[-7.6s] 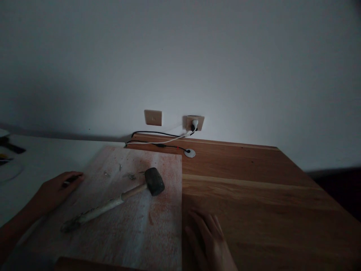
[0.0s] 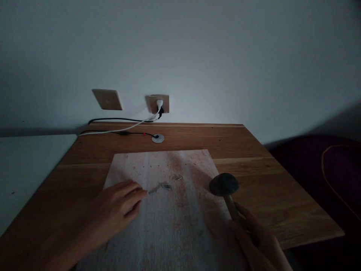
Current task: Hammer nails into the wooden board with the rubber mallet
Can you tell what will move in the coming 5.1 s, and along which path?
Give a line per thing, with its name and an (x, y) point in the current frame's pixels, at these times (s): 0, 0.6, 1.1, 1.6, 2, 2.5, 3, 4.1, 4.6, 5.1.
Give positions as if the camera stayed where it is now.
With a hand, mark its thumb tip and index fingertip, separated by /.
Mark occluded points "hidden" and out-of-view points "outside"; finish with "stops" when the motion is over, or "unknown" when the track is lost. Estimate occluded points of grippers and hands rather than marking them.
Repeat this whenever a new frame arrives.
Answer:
rubber mallet with wooden handle: (232, 209) (221, 204) stops
small metal nail: hidden hidden (191, 156) (195, 161) (196, 160) (198, 159) (200, 158) (200, 158) (201, 159) (201, 162)
left hand: (136, 195)/(145, 199) (135, 195)/(153, 197) (184, 160)/(191, 159) (188, 162)/(198, 163) (191, 162)/(198, 166) (190, 162)/(196, 167) (192, 160)/(198, 164) (192, 161)/(195, 166) (194, 161)/(199, 166) (195, 166)/(201, 166)
right hand: (231, 216)/(227, 204) (221, 210)/(217, 198) (219, 209)/(216, 200) (218, 209)/(216, 201) (217, 209)/(215, 200) (218, 210)/(215, 200) stops

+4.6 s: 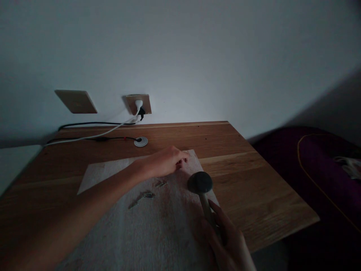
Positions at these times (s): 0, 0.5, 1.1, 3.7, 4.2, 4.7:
left hand: (178, 164)/(184, 169) (180, 169)/(186, 169) (189, 168)/(188, 161) (185, 175)/(187, 166) (183, 172)/(188, 164) (180, 171)/(182, 166)

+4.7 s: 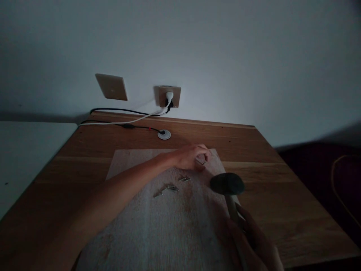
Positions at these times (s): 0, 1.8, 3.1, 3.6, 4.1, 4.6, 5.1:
rubber mallet with wooden handle: (232, 209) (224, 185) (227, 184) (225, 184) stops
right hand: (231, 216)/(226, 206) (219, 183)/(215, 175) stops

